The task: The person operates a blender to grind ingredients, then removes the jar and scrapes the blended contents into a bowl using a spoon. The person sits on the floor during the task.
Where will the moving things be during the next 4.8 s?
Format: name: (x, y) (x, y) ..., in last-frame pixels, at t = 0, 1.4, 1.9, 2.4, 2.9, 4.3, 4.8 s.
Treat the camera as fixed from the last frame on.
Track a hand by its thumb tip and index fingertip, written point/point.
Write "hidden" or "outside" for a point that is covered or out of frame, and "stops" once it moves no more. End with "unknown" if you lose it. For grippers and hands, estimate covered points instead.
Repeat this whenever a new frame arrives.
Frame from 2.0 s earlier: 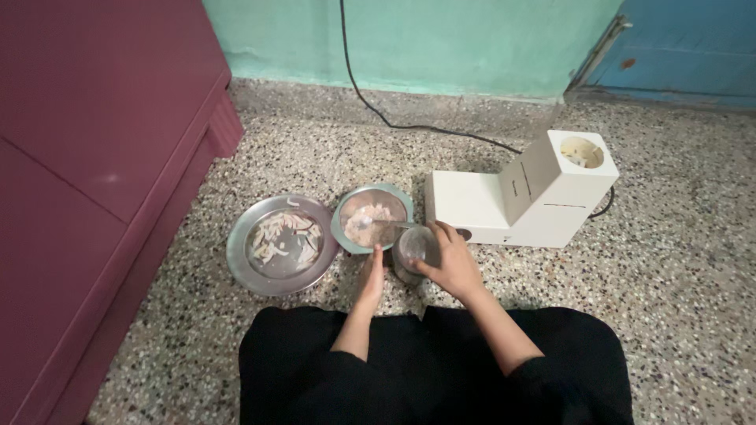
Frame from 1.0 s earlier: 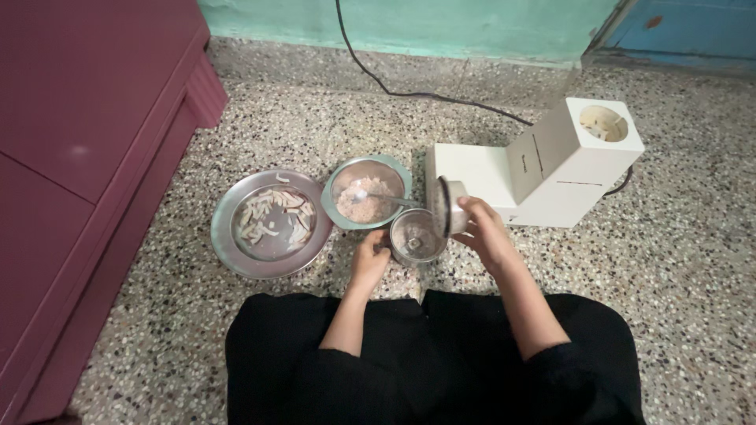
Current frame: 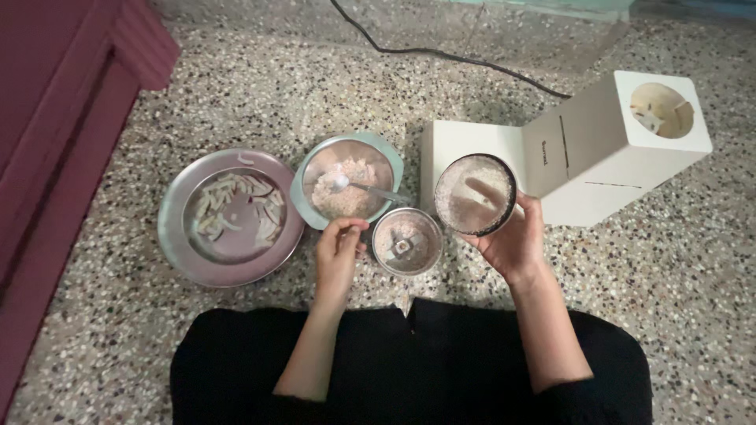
clear domed jar lid with black rim: (475, 195) (364, 187) (316, 179) (316, 165) (309, 161) (331, 167) (332, 165)
metal spoon: (366, 189) hidden (384, 191) (377, 186) (367, 170) (365, 174) (371, 161)
left hand: (357, 228)/(361, 223) (321, 204)/(346, 183) (265, 182)/(305, 156) (277, 153)/(299, 138) (267, 154)/(294, 139) (302, 151)/(312, 140) (307, 150)/(314, 139)
right hand: (517, 189)/(468, 181) (399, 184)/(364, 185) (399, 191)/(394, 183) (387, 169)/(395, 165) (378, 182)/(380, 171) (404, 185)/(383, 172) (410, 180)/(390, 160)

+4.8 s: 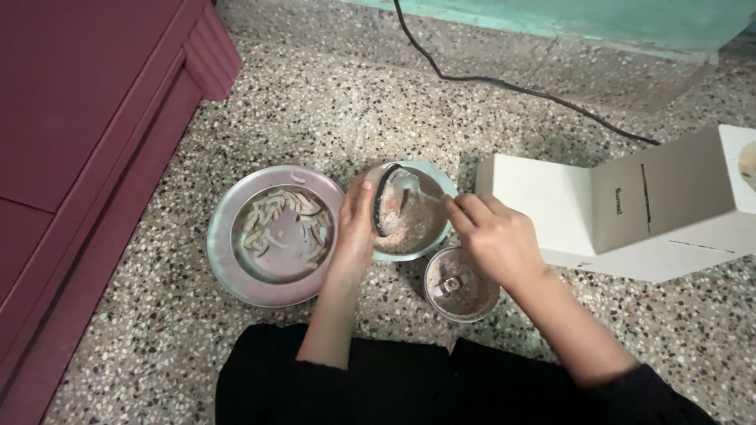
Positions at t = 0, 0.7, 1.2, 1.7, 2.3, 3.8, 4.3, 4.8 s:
metal spoon: (425, 196) (428, 213) (459, 202) (446, 219) (452, 217) (438, 228) (446, 221) (454, 207)
left hand: (366, 183)/(371, 170) (360, 187)/(372, 173) (391, 196)/(378, 170) (396, 196)/(378, 170) (400, 200)/(382, 173) (361, 185)/(368, 172) (390, 190)/(370, 165) (390, 190)/(364, 165)
right hand: (473, 224)/(454, 202) (453, 234)/(446, 226) (493, 225)/(486, 219) (489, 248)/(479, 238) (488, 243)/(481, 234) (466, 239)/(464, 233) (467, 224)/(465, 219) (486, 225)/(483, 215)

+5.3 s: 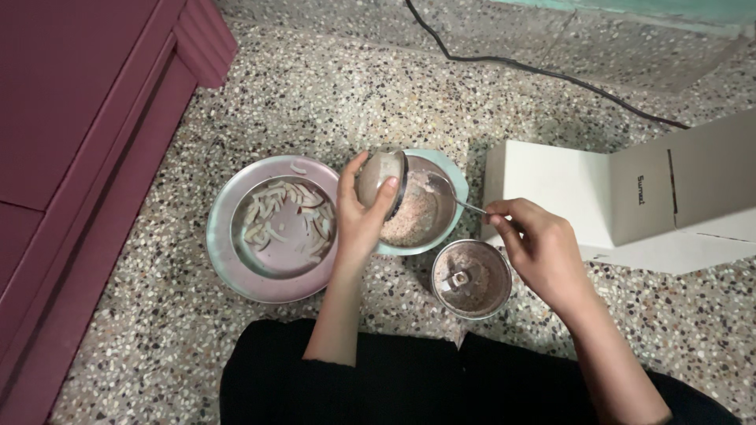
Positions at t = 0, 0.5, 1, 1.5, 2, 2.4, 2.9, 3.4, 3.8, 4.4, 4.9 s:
metal spoon: (458, 202) (449, 230) (447, 225) (437, 237) (447, 226) (432, 202) (426, 202) (415, 197) (420, 180) (434, 197) (430, 196)
left hand: (394, 182)/(366, 155) (393, 181)/(367, 157) (392, 179)/(365, 155) (384, 169)/(357, 150) (372, 169)/(361, 154) (345, 170)/(365, 156) (352, 172)/(386, 162) (355, 173)/(374, 153) (354, 172)/(388, 167) (351, 176)/(374, 162) (352, 181)/(383, 169)
right hand: (493, 219)/(489, 210) (494, 245)/(484, 239) (494, 251)/(486, 243) (475, 253)/(466, 245) (470, 251)/(471, 224) (472, 222)/(462, 215) (470, 209)/(442, 185) (454, 227)/(441, 204) (473, 210)/(450, 179) (473, 222)/(453, 198) (467, 216)/(446, 190)

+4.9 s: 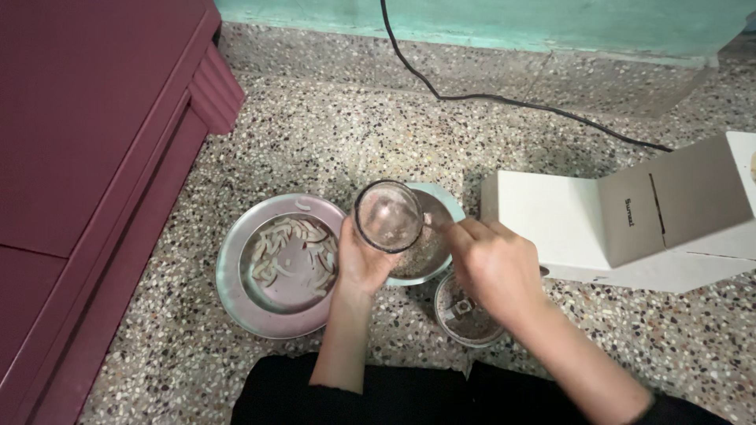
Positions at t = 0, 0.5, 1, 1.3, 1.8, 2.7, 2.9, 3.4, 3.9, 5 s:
metal spoon: (428, 226) (412, 252) (399, 228) (409, 225) (400, 233) (412, 208) (399, 216) (409, 207) (427, 220) (423, 221)
right hand: (464, 243)/(442, 220) (455, 280)/(432, 255) (442, 255)/(421, 233) (456, 261)/(437, 236) (452, 265)/(426, 236) (448, 238)/(437, 214) (427, 236)/(414, 211) (439, 233)/(431, 212) (459, 250)/(441, 215) (457, 248)/(438, 224)

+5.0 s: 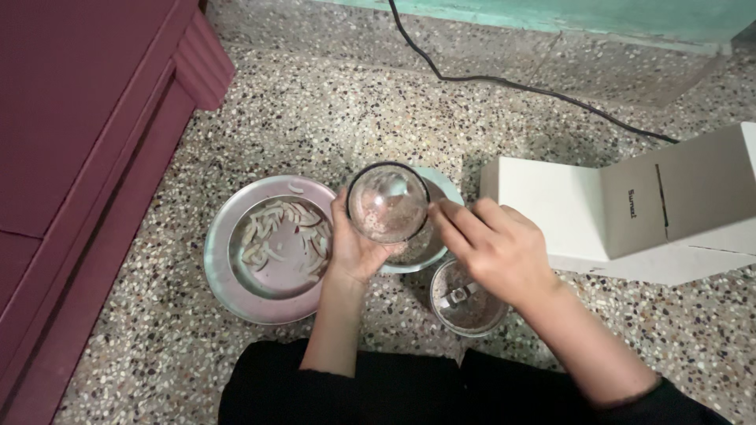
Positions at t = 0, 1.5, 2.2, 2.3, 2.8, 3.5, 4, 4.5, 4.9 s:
metal spoon: (425, 204) (408, 195) (420, 212) (406, 230) (426, 211) (411, 226) (428, 204) (420, 208) (413, 202)
left hand: (341, 190)/(388, 182) (345, 189)/(376, 174) (344, 195)/(378, 178) (342, 194)/(377, 178) (342, 194)/(378, 180) (344, 192)/(381, 179) (346, 192)/(381, 180) (365, 189)/(379, 165) (371, 185)/(379, 169)
right hand: (459, 233)/(441, 208) (444, 241)/(428, 206) (460, 234)/(442, 214) (449, 250)/(429, 235) (467, 232)/(448, 216) (462, 261)/(438, 230) (466, 229)/(448, 212) (452, 250)/(437, 221) (448, 251)/(437, 224)

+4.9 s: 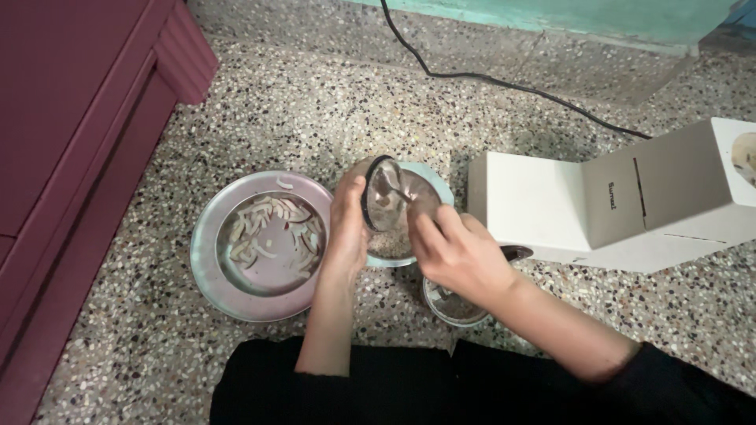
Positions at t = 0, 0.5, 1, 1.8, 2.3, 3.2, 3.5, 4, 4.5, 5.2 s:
metal spoon: (402, 194) (411, 194) (409, 217) (411, 215) (410, 225) (405, 222) (402, 220) (405, 220) (395, 233) (400, 229)
left hand: (358, 177)/(366, 161) (353, 182)/(368, 160) (347, 183)/(360, 161) (343, 192)/(364, 166) (338, 195)/(363, 169) stops
right hand: (437, 243)/(425, 215) (456, 227)/(432, 202) (451, 246)/(430, 224) (451, 240)/(429, 220) (461, 246)/(430, 228) (451, 253)/(428, 231) (446, 253)/(423, 229) (436, 229)/(422, 223) (442, 262)/(417, 243) (455, 267)/(428, 239)

